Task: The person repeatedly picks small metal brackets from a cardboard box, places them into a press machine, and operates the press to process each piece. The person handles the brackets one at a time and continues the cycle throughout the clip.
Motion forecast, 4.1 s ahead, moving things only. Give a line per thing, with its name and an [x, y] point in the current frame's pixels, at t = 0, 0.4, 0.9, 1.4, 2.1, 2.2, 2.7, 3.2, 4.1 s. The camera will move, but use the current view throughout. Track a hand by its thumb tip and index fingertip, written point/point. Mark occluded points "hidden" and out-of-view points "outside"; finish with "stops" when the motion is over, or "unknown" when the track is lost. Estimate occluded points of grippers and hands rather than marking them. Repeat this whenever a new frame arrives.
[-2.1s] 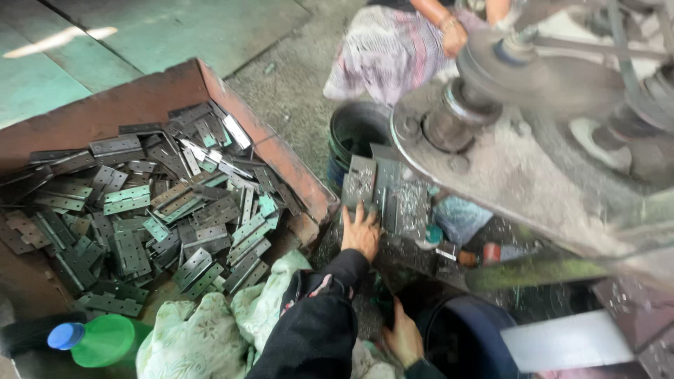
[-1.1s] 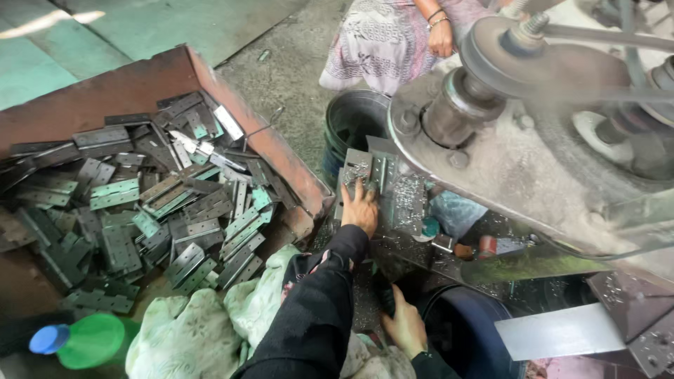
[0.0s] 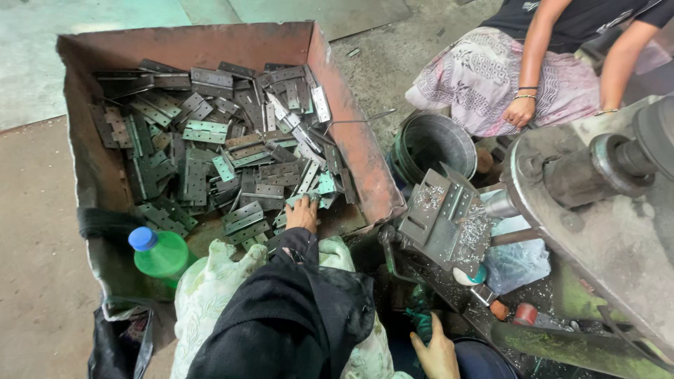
steel hinge: [305, 200] [305, 196] [431, 205] [457, 242] [453, 234] [456, 233] [456, 223] [453, 217] [456, 213]
green-wrapped machine lever: [421, 318] [419, 315] [432, 327] [434, 325] [428, 322] [422, 318] [416, 320] [406, 328] [416, 318]
left hand: [314, 215]/[317, 200] [314, 209]/[319, 198] [394, 216]/[417, 201] [419, 259]/[435, 250] [437, 246]/[433, 238] [437, 246]/[434, 236] [435, 239]/[433, 231] [434, 232]/[429, 224] [431, 239]/[429, 228]
right hand: [413, 334]/[434, 310] [412, 336]/[432, 312] [419, 336]/[441, 313] [418, 335]/[441, 312] [415, 337]/[438, 313] [409, 339]/[432, 314] [406, 341]/[429, 312] [396, 349]/[419, 320] [408, 342]/[428, 314]

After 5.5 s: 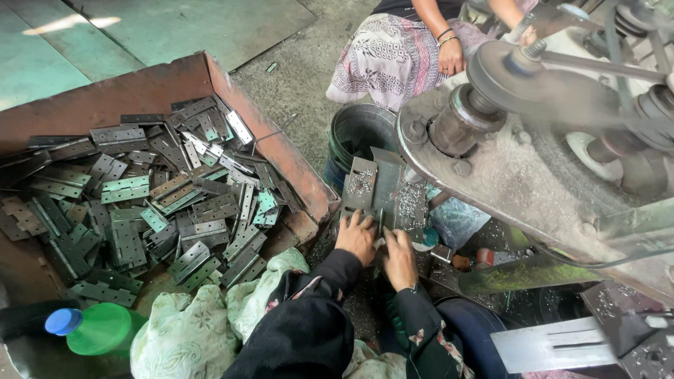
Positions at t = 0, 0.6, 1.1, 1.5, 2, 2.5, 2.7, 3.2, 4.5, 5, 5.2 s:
steel hinge: [380, 223] [381, 208] [381, 207] [384, 203] [382, 203] [384, 195] [386, 194] [383, 192] [388, 180] stops
green-wrapped machine lever: [394, 318] [382, 300] [383, 297] [377, 303] [377, 305] [375, 298] [383, 297] [381, 303] [391, 293] stops
left hand: [371, 248]/[375, 227] [376, 227]/[372, 223] [380, 232]/[374, 224] [377, 230]/[375, 221] [374, 223]/[375, 213] [379, 228]/[377, 217] [379, 230]/[375, 219] [377, 227]/[373, 216] [328, 210]/[326, 191] [250, 241]/[249, 230] [250, 240]/[249, 228]
right hand: [390, 254]/[388, 227] [380, 322]/[394, 289] [381, 317]/[394, 287] [379, 323]/[391, 296] [378, 326]/[393, 290] [373, 319]/[387, 291] [381, 317]/[394, 287] [380, 321]/[394, 290] [389, 313]/[401, 286] stops

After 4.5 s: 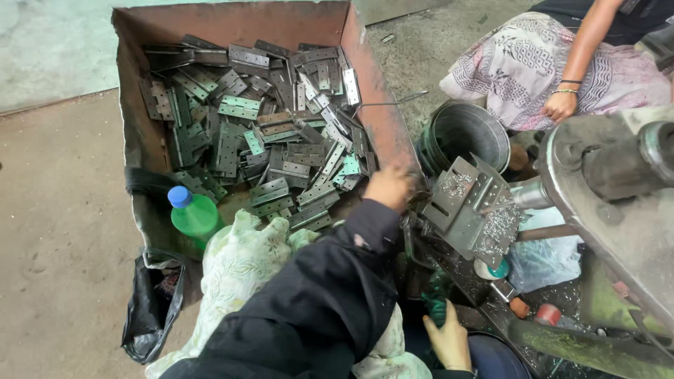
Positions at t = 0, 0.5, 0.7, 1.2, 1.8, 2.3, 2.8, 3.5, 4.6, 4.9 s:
steel hinge: [317, 195] [318, 184] [314, 182] [331, 159] [478, 228] [477, 230] [470, 222] [471, 218] [479, 199] [462, 226]
green-wrapped machine lever: [436, 301] [436, 300] [435, 299] [434, 303] [437, 305] [437, 301] [425, 305] [410, 312] [415, 312] [427, 302]
left hand: [409, 196]/[413, 177] [318, 194]/[321, 184] [317, 193]/[321, 182] [332, 175]/[329, 157] [458, 258]/[472, 230] [451, 251]/[451, 236] [451, 239]/[448, 231] [447, 237]/[445, 230] [455, 227]/[454, 218] [435, 251]/[433, 243]
right hand: [425, 318]/[447, 299] [426, 314]/[448, 295] [426, 315]/[448, 296] [426, 319]/[448, 299] [426, 317]/[452, 298] [429, 318]/[454, 294] [415, 320]/[440, 299] [398, 330]/[423, 306] [409, 325]/[435, 304] [421, 315]/[444, 294]

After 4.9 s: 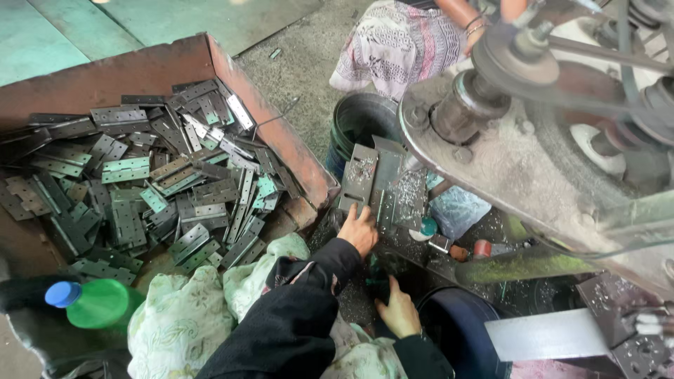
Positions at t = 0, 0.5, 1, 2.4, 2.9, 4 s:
steel hinge: [380, 208] [378, 221] [395, 223] [385, 198] [384, 192] [384, 176]
green-wrapped machine lever: [379, 286] [381, 284] [394, 311] [370, 295] [371, 301] [380, 296]
left hand: [370, 239]/[368, 232] [371, 231]/[378, 215] [363, 217]/[366, 198] [382, 227]/[381, 220] [379, 216]/[376, 213] [378, 206]/[375, 193]
right hand: [378, 301]/[392, 274] [379, 293]/[393, 270] [406, 236]/[413, 227] [369, 309]/[386, 286] [368, 315]/[385, 290] [376, 305]/[394, 281]

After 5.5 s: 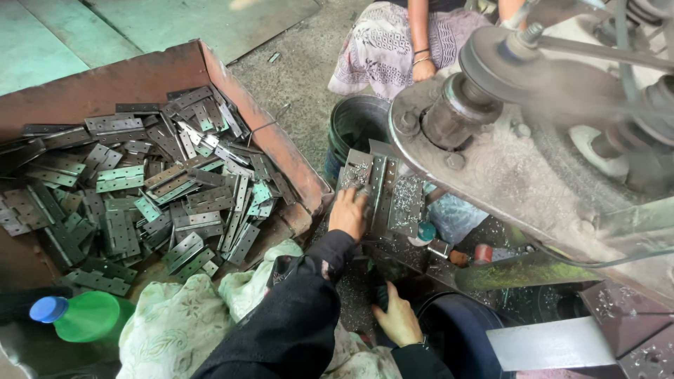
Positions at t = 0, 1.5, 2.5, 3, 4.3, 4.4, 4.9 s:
steel hinge: [368, 202] [380, 195] [379, 177] [386, 175] [391, 219] [379, 210] [377, 201]
green-wrapped machine lever: [379, 292] [376, 295] [374, 287] [380, 285] [389, 312] [389, 312] [376, 299]
left hand: [366, 210]/[366, 193] [370, 220]/[368, 212] [372, 211]/[371, 201] [379, 209]/[375, 200] [363, 215]/[363, 197] [363, 218]/[364, 203] [368, 224]/[368, 217]
right hand: [374, 307]/[390, 278] [373, 316]/[387, 287] [372, 316]/[387, 287] [379, 309]/[392, 280] [402, 238]/[410, 225] [391, 235]/[393, 221] [372, 317]/[389, 287]

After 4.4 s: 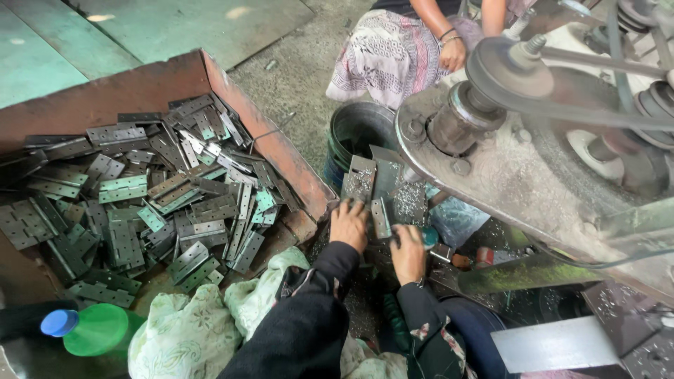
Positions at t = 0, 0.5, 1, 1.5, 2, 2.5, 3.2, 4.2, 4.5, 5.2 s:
steel hinge: [381, 218] [379, 209] [380, 205] [380, 201] [382, 202] [382, 201] [384, 186] [388, 181] stops
steel hinge: hidden hidden hidden hidden hidden hidden hidden [242, 236] [245, 222] [379, 218]
green-wrapped machine lever: [394, 319] [380, 307] [377, 307] [380, 302] [380, 301] [375, 306] [377, 307] [385, 291] [387, 296] [384, 298]
left hand: [367, 226]/[367, 211] [371, 232]/[371, 224] [377, 223]/[374, 214] [374, 223]/[373, 215] [374, 230]/[373, 216] [379, 233]/[375, 217] [378, 223]/[372, 213] [258, 249]/[257, 236] [247, 241]/[245, 224] [371, 213]/[367, 195]
right hand: [394, 243]/[396, 228] [377, 325]/[392, 294] [376, 327]/[390, 296] [377, 323]/[391, 293] [378, 319]/[391, 292] [372, 316]/[389, 289] [374, 323]/[390, 297] [384, 310]/[400, 286] [384, 314]/[399, 289] [379, 313]/[396, 287]

